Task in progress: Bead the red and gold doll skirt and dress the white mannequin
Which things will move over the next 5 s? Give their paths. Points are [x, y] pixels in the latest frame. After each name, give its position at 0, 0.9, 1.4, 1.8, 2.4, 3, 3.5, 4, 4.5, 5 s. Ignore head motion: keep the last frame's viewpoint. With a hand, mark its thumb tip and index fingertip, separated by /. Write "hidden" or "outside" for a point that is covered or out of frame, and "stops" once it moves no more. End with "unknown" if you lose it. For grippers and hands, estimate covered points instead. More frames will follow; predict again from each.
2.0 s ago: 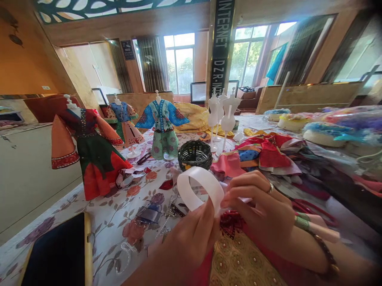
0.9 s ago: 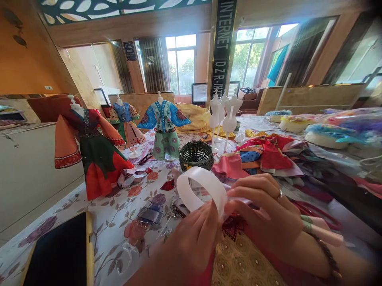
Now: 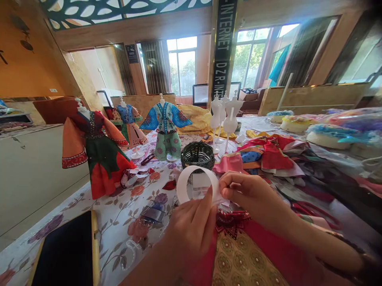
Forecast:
white tape roll: [198, 188] [195, 191] [198, 195] [201, 199] [167, 174] [156, 176] [160, 181] [159, 185] stops
small piece of clear tape: hidden hidden hidden hidden [219, 181] [214, 184] [213, 192] hidden hidden hidden
clear plastic bead box: [200, 186] [200, 186] [200, 186] [200, 186] [200, 186] [200, 186] [200, 186] [204, 194] [204, 186] [211, 189]
left hand: [214, 210]/[220, 187] [227, 220]/[220, 190] [216, 203]/[213, 210] [214, 207]/[207, 228] [180, 176]/[180, 181] [166, 183]/[166, 187] [173, 187]/[169, 189] [195, 195]/[192, 202] [193, 188]/[194, 196] [195, 187]/[195, 199]
right hand: [219, 189]/[223, 198] [218, 190]/[224, 172] [218, 194]/[222, 178] [218, 192]/[224, 179] [220, 177]/[220, 174] [221, 175]/[218, 180] [217, 190]/[219, 194] [217, 196]/[220, 205] [222, 191]/[220, 189] [222, 188]/[225, 194]

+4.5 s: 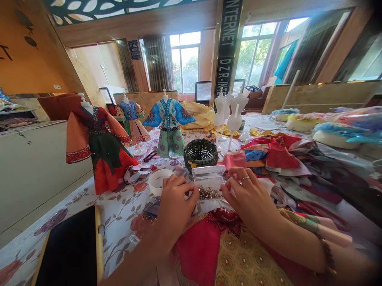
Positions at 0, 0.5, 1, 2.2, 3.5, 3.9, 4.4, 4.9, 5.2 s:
clear plastic bead box: [209, 184] [215, 187] [219, 186] [215, 189] [205, 186] stops
left hand: [195, 185]/[197, 193] [198, 184]/[198, 197] [212, 196]/[202, 196] [210, 204]/[211, 202] [210, 193]/[210, 198] [209, 191]/[212, 195] stops
right hand: [225, 189]/[224, 187] [225, 186]/[228, 192] [234, 188]/[230, 192] [229, 190]/[229, 193] [221, 194]/[220, 195] [213, 194]/[210, 194] [217, 195]/[208, 193] [214, 193]/[209, 194] [214, 194]/[210, 193]

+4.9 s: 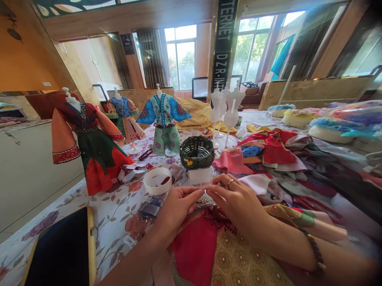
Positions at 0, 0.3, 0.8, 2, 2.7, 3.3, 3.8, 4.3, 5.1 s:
left hand: [205, 189]/[208, 193] [205, 189]/[208, 193] [206, 188]/[211, 193] [211, 192]/[214, 198] [210, 193]/[211, 196] [204, 190]/[206, 194] [200, 195]/[200, 196] [199, 194]/[201, 195] [208, 191]/[207, 184]
right hand: [210, 191]/[205, 192] [210, 192]/[207, 191] [215, 190]/[209, 191] [211, 187]/[209, 194] [215, 185]/[212, 195] [213, 181]/[212, 188] [210, 184]/[212, 190] [208, 182]/[211, 192] [209, 184]/[210, 193]

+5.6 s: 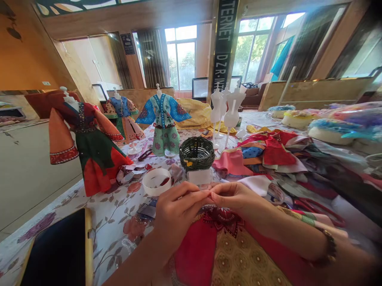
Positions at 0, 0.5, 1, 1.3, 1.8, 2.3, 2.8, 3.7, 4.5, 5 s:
small piece of clear tape: [210, 191] [208, 189] [206, 186] [203, 185] [201, 185] [201, 186] [204, 189] [202, 190] [200, 188] [200, 187]
left hand: [208, 197]/[211, 197] [201, 195]/[208, 196] [196, 187]/[202, 186] [196, 185]/[202, 187] [192, 188]/[202, 186] [193, 188]/[202, 186] [199, 189]/[203, 190] [197, 185]/[201, 191] [193, 183]/[198, 192] [194, 181]/[196, 184]
right hand: [209, 196]/[209, 203] [207, 192]/[205, 199] [210, 184]/[207, 200] [214, 175]/[202, 176] [219, 172]/[207, 171] [218, 173]/[207, 171] [213, 185]/[204, 175] [216, 175]/[207, 177] [216, 175]/[207, 174] [217, 174]/[208, 174]

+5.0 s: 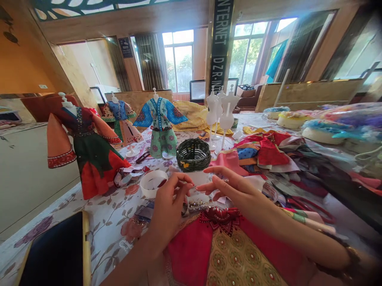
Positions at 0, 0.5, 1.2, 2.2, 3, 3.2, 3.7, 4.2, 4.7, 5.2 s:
small piece of clear tape: [195, 188] [197, 191] [194, 187] [200, 191] [203, 194] [204, 195] [204, 195] [204, 194] [206, 189] hidden
left hand: [190, 182]/[192, 186] [193, 186]/[197, 194] [198, 184]/[194, 189] [201, 189]/[200, 192] [206, 196]/[200, 199] [208, 197]/[202, 199] [208, 197]/[202, 200] [209, 197]/[203, 201] [205, 191]/[204, 195] [221, 217]/[218, 217]
right hand: [211, 175]/[203, 175] [210, 177]/[203, 175] [208, 184]/[200, 174] [209, 189]/[200, 173] [206, 194]/[207, 195] [206, 196]/[207, 198] [205, 196]/[205, 199] [205, 194]/[206, 199] [207, 190]/[209, 192] [224, 219]/[227, 227]

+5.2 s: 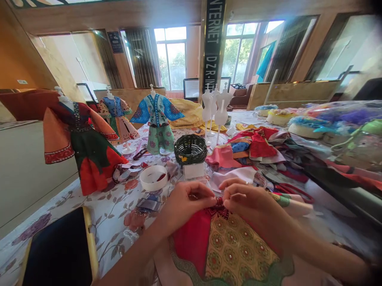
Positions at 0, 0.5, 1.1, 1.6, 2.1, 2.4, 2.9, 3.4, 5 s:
left hand: [218, 201]/[216, 201] [215, 249]/[214, 237] [212, 266]/[208, 241] [213, 265]/[207, 241] [212, 265]/[207, 240] [210, 263]/[212, 238] [213, 264]/[211, 241] [214, 254]/[209, 240] [189, 228]/[188, 217]
right hand: [221, 202]/[224, 209] [218, 250]/[217, 259] [215, 252]/[214, 259] [215, 251]/[213, 258] [211, 245]/[214, 246] [213, 242]/[208, 232] [215, 247]/[212, 248] [215, 247]/[213, 246] [205, 253]/[205, 252]

